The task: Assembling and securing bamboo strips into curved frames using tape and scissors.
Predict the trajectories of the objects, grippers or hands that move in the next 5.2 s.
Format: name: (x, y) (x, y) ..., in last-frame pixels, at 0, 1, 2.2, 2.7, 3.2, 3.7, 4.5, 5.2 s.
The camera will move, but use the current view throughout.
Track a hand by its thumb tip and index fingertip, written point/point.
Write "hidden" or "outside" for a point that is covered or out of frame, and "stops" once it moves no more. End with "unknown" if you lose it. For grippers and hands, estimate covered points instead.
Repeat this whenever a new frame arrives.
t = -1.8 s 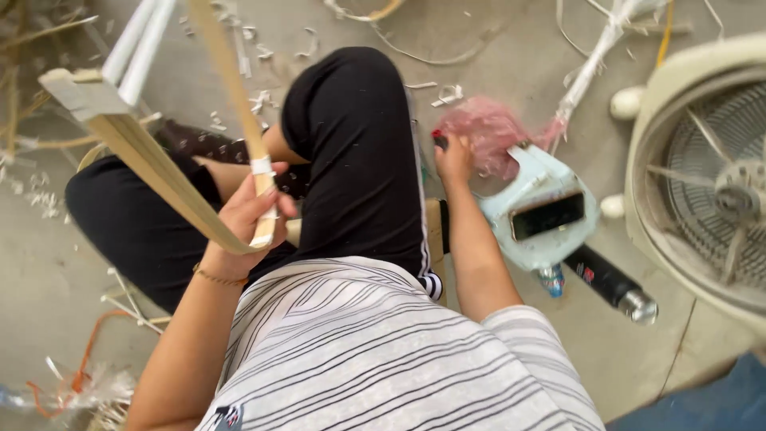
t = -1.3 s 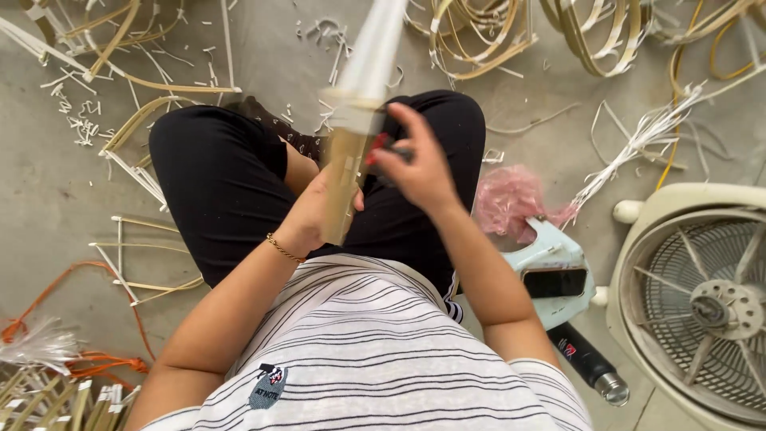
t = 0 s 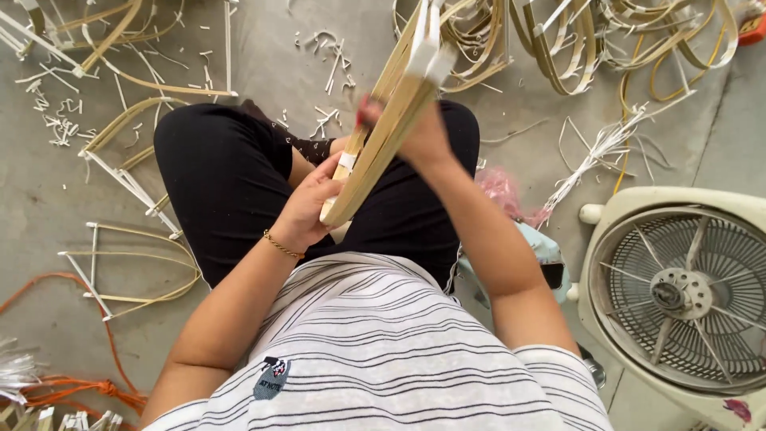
U-shaped bamboo frame with white crossbars: (385, 120) (381, 146) (326, 189) (343, 197) (366, 120) (421, 170) (395, 155) (342, 142)
small red and black cutter: (369, 114) (360, 150) (374, 145) (341, 163) (343, 175) (351, 178) (361, 163) (450, 131)
left hand: (349, 180)/(359, 156) (348, 191)/(359, 173) (340, 192)/(349, 173) (341, 187)/(350, 169) (323, 146)/(313, 131) (337, 181)/(357, 169) (338, 197)/(356, 179) (293, 181)/(298, 166)
right hand: (366, 106)/(372, 99) (362, 144)/(368, 134) (356, 142)/(363, 131) (339, 153)/(349, 147) (348, 176)/(353, 145) (353, 166)/(348, 158) (364, 144)/(369, 130) (443, 127)/(451, 104)

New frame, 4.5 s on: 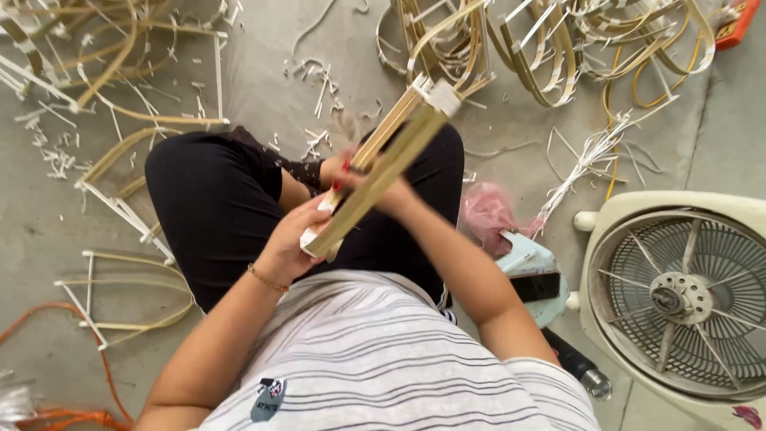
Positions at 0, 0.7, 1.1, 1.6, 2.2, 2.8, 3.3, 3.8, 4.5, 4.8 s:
U-shaped bamboo frame with white crossbars: (381, 165) (328, 156) hidden hidden hidden hidden hidden hidden hidden hidden
small red and black cutter: (347, 175) (439, 138) (490, 220) (482, 216) stops
U-shaped bamboo frame with white crossbars: hidden hidden hidden (453, 53) (474, 58) (348, 84) (333, 136) (329, 141) (338, 147) (339, 156)
left hand: (326, 210)/(344, 192) (282, 196)/(286, 181) (119, 106)/(115, 104) (202, 177)/(174, 152) (233, 161)/(207, 137) (268, 126)/(295, 116) (281, 138)/(299, 153) (268, 137)/(287, 160) (254, 144)/(273, 180) (259, 145)/(278, 178)
right hand: (351, 157)/(355, 143) (427, 137)/(434, 114) (488, 219)/(504, 214) (395, 68)/(408, 59) (433, 69)/(432, 60) (338, 176)/(323, 146) (321, 221)/(305, 186) (327, 226)/(313, 201) (419, 150)/(399, 131) (416, 154)/(399, 143)

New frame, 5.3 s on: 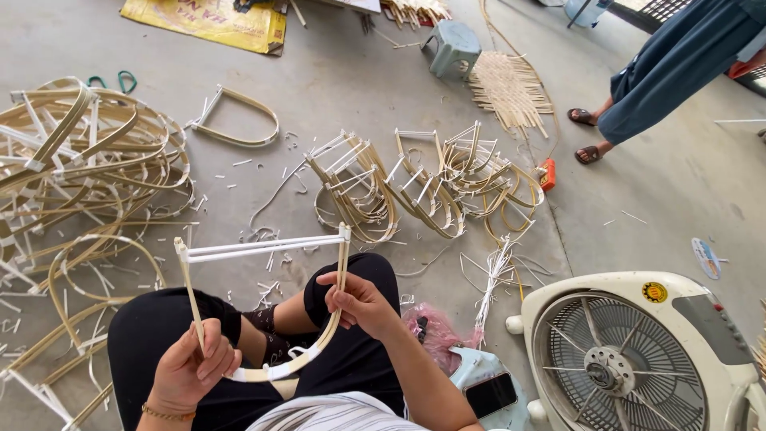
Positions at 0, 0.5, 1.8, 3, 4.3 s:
U-shaped bamboo frame with white crossbars: (266, 305) (277, 301) (272, 257) (329, 310) (337, 327)
left hand: (192, 320)/(203, 349) (216, 310)/(214, 296) (245, 309)/(244, 293) (277, 322)/(288, 310) (270, 329)/(271, 313)
right hand: (339, 291)/(321, 280) (326, 311)/(316, 294) (306, 316)/(307, 290) (290, 310)/(297, 321) (271, 316)/(275, 329)

